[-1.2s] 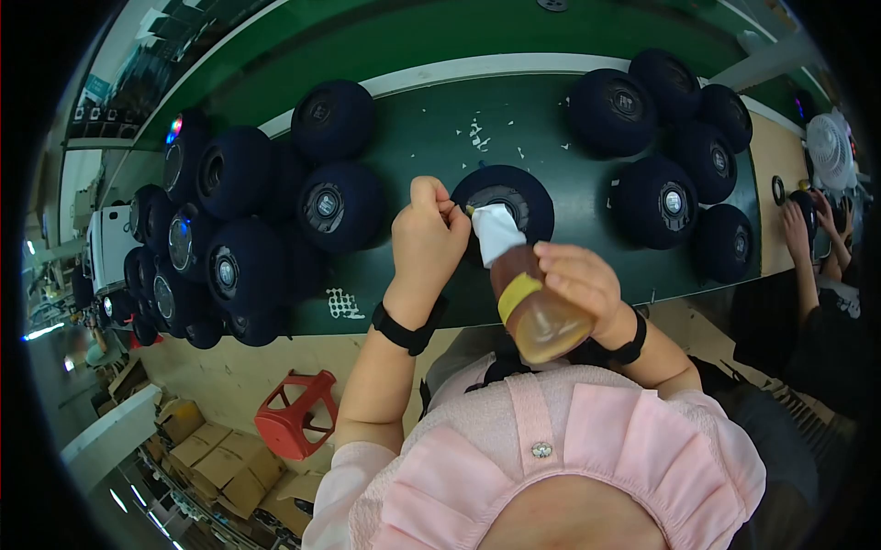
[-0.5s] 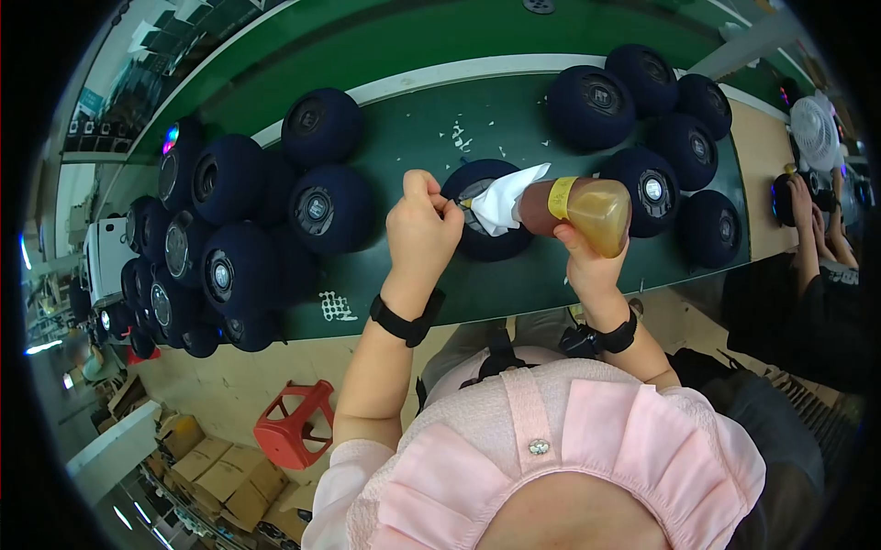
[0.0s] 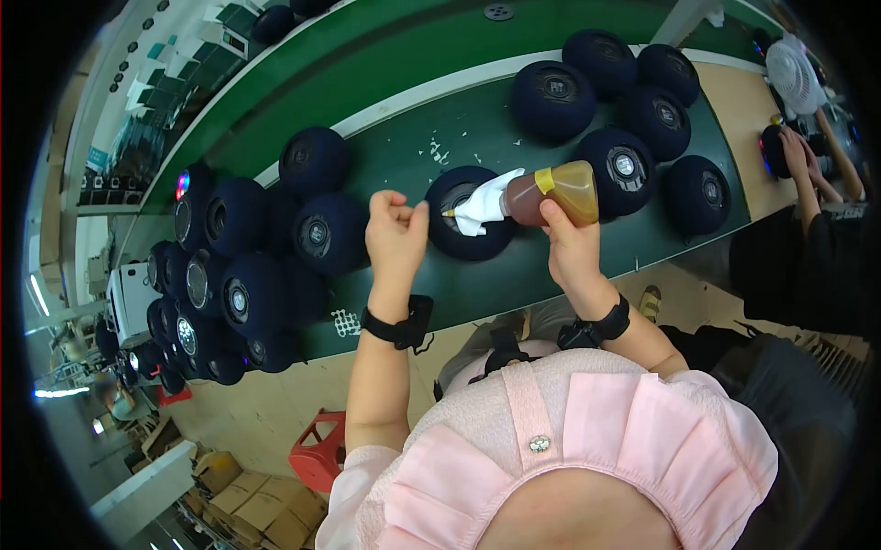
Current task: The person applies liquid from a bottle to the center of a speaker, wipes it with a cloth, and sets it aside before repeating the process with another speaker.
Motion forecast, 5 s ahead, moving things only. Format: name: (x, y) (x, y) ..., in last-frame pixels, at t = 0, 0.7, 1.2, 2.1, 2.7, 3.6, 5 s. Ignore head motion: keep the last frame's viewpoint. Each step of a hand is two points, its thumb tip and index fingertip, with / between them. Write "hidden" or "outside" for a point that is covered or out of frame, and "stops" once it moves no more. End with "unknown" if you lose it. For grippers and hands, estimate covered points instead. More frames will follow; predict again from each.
amber glue bottle with white cloth around nozzle: (537, 197) (547, 203) (603, 244) (645, 262) (635, 236) (534, 191) (490, 205)
round navy fabric speaker: (471, 213) (468, 215) (489, 195) (536, 181) stops
round navy fabric speaker: (552, 100) (552, 100) (552, 100) (554, 100) (448, 159) (428, 230) (428, 230)
left hand: (422, 209)/(400, 202) (474, 256)/(416, 196) (479, 238)/(447, 155) (527, 84)/(519, 85) (416, 168)/(408, 162) (407, 214)/(397, 203) (401, 213)/(379, 205)
right hand: (546, 204)/(557, 178) (577, 192)/(543, 194) (633, 232)/(599, 229) (672, 256)/(645, 246) (673, 233)/(642, 217) (544, 202)/(560, 168) (477, 234)/(504, 185)

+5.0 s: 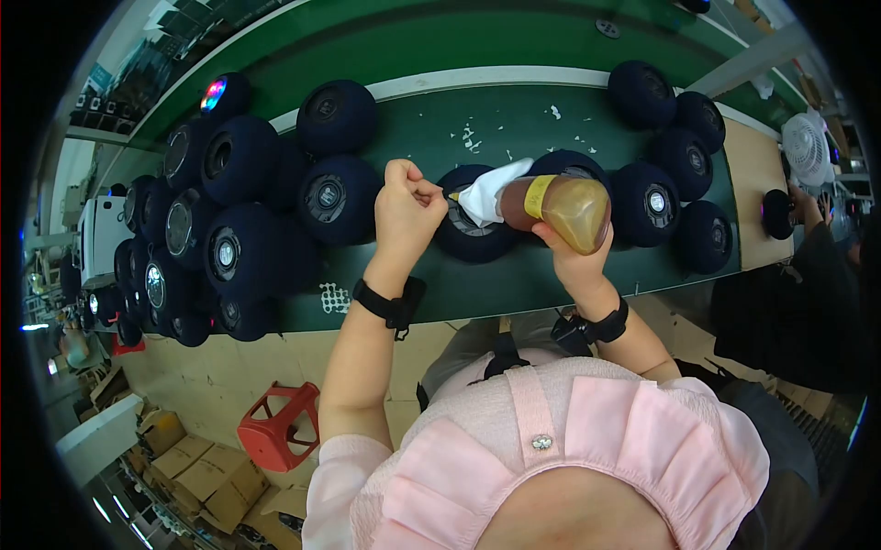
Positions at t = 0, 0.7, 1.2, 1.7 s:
left hand: (436, 193)/(417, 178) (442, 171)/(424, 158) (434, 214)/(416, 202) (413, 210)/(397, 195)
right hand: (525, 232)/(561, 189) (546, 211)/(571, 185) (529, 229)/(564, 194) (516, 233)/(551, 188)

